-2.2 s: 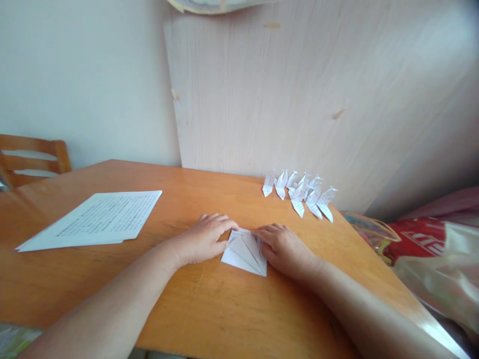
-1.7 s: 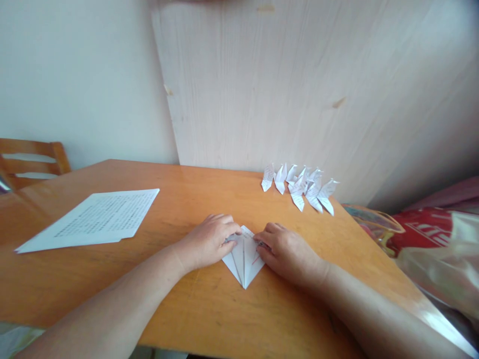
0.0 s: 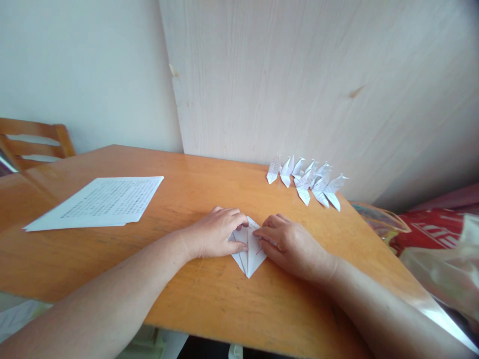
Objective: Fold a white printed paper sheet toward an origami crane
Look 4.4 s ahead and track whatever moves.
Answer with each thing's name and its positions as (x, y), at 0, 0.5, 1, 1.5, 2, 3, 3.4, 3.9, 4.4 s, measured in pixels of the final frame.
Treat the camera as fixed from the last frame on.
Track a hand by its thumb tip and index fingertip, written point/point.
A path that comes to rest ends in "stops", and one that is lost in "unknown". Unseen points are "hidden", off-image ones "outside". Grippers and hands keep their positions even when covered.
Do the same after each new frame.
folded white printed paper square: (249, 247) (249, 248) (250, 248) (249, 246) (250, 246) (248, 226) (254, 219) (256, 218) (253, 233)
left hand: (247, 249)/(250, 231) (242, 246)/(248, 233) (240, 244)/(246, 232) (238, 243)/(244, 235) (238, 243)/(245, 232) (243, 221)/(245, 205) (244, 217)/(246, 205) (242, 217)/(242, 203) (230, 233)/(239, 235)
right hand: (263, 241)/(256, 242) (262, 245)/(257, 248) (269, 232)/(260, 233) (271, 231)/(259, 225) (271, 232)/(262, 219) (269, 219)/(266, 203) (260, 232)/(259, 232) (276, 224)/(270, 222) (273, 242)/(267, 240)

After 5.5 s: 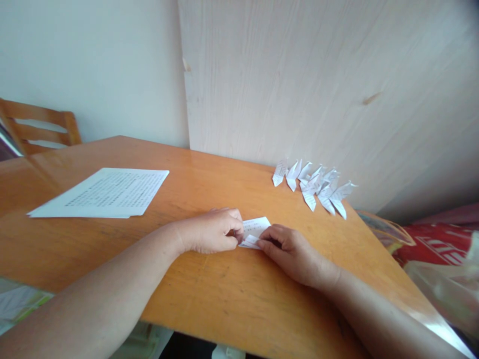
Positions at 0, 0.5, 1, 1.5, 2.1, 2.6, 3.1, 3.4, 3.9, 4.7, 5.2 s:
left hand: (232, 241)/(239, 246) (251, 240)/(237, 244) (251, 238)/(234, 241) (252, 237)/(236, 242) (249, 238)/(236, 242) (248, 239)/(236, 243) (249, 241)/(236, 243) (247, 241)/(235, 243) (246, 243)/(236, 244) (245, 241)/(247, 234) (244, 238)/(249, 232)
right hand: (263, 244)/(264, 251) (261, 240)/(264, 241) (285, 241)/(285, 245) (290, 249)/(289, 256) (291, 248)/(289, 255) (282, 251)/(284, 255) stops

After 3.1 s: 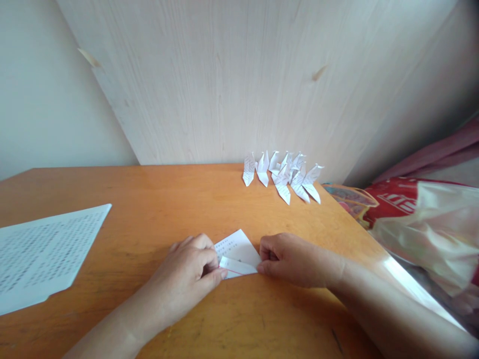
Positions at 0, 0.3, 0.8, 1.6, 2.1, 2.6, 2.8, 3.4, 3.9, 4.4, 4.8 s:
left hand: (225, 271)/(210, 280) (223, 272)/(209, 281) (222, 274)/(209, 282) (221, 272)/(221, 263) (218, 270)/(223, 261) (215, 269)/(223, 269) (215, 271)/(226, 272) (235, 278)/(251, 281) (233, 278)/(253, 277) (229, 277)/(255, 276) (230, 269)/(240, 256)

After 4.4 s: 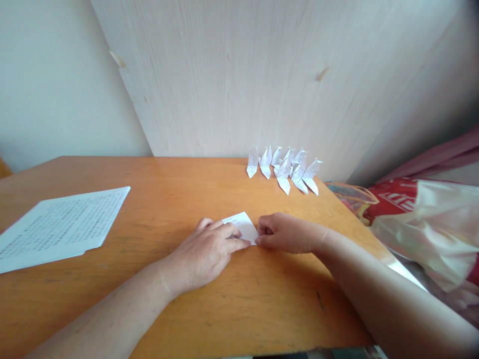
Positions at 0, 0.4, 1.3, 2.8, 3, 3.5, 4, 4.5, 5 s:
left hand: (230, 247)/(252, 248) (231, 242)/(241, 232) (232, 235)/(230, 240) (235, 235)/(234, 238) (233, 235)/(235, 236) (234, 235)/(233, 237) (234, 236)/(234, 237) (230, 234)/(232, 234) (230, 234)/(231, 233)
right hand: (261, 241)/(265, 241) (262, 241)/(265, 241) (263, 242)/(265, 242) (243, 245)/(261, 241) (249, 245)/(263, 242) (268, 245)/(267, 242) (251, 245)/(251, 248) (243, 246)/(247, 246) (238, 247)/(246, 245)

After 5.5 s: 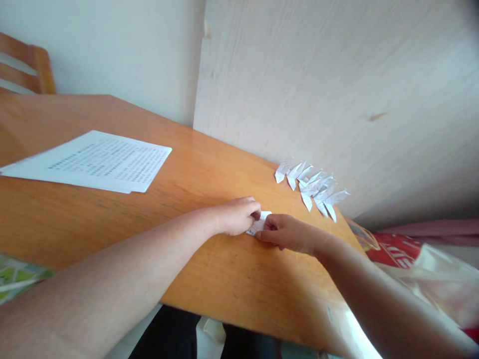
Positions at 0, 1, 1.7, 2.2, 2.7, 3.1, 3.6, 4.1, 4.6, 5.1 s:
left hand: (254, 219)/(258, 221) (248, 231)/(253, 231) (250, 235)/(254, 232) (249, 233)/(255, 229) (245, 231)/(254, 228) (244, 230)/(254, 229) (248, 231)/(254, 228) (243, 228)/(254, 227) stops
right hand: (259, 237)/(268, 239) (253, 236)/(263, 238) (255, 236)/(265, 240) (261, 239)/(267, 239) (271, 241)/(277, 239) (278, 242)/(280, 241) (254, 236)/(273, 243) (266, 241)/(277, 243) (279, 244)/(287, 241) (293, 249)/(299, 247)

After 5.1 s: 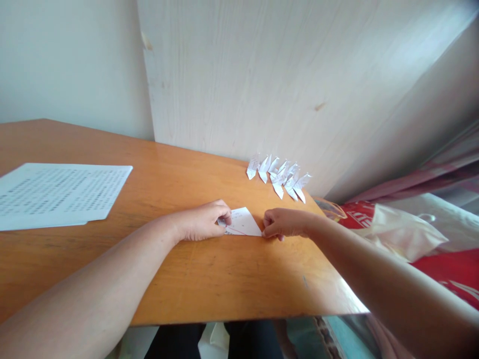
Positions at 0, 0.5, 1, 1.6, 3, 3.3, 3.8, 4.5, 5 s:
folded white printed paper square: (241, 223) (241, 223) (239, 221) (234, 224) (233, 224) (235, 230) (235, 230) (233, 230) (231, 228)
left hand: (220, 230)/(230, 227) (228, 230)/(230, 228) (224, 220)/(229, 223) (226, 223)/(232, 214) (221, 225)/(234, 206) (225, 228)/(241, 207) (230, 222)/(236, 201) (222, 228)/(225, 227) (211, 238)/(216, 237)
right hand: (269, 237)/(273, 235) (265, 230)/(266, 230) (254, 217)/(244, 212) (261, 219)/(255, 219) (251, 223)/(247, 207) (252, 216)/(252, 196) (258, 220)/(248, 202) (255, 235)/(239, 233) (249, 240)/(240, 234)

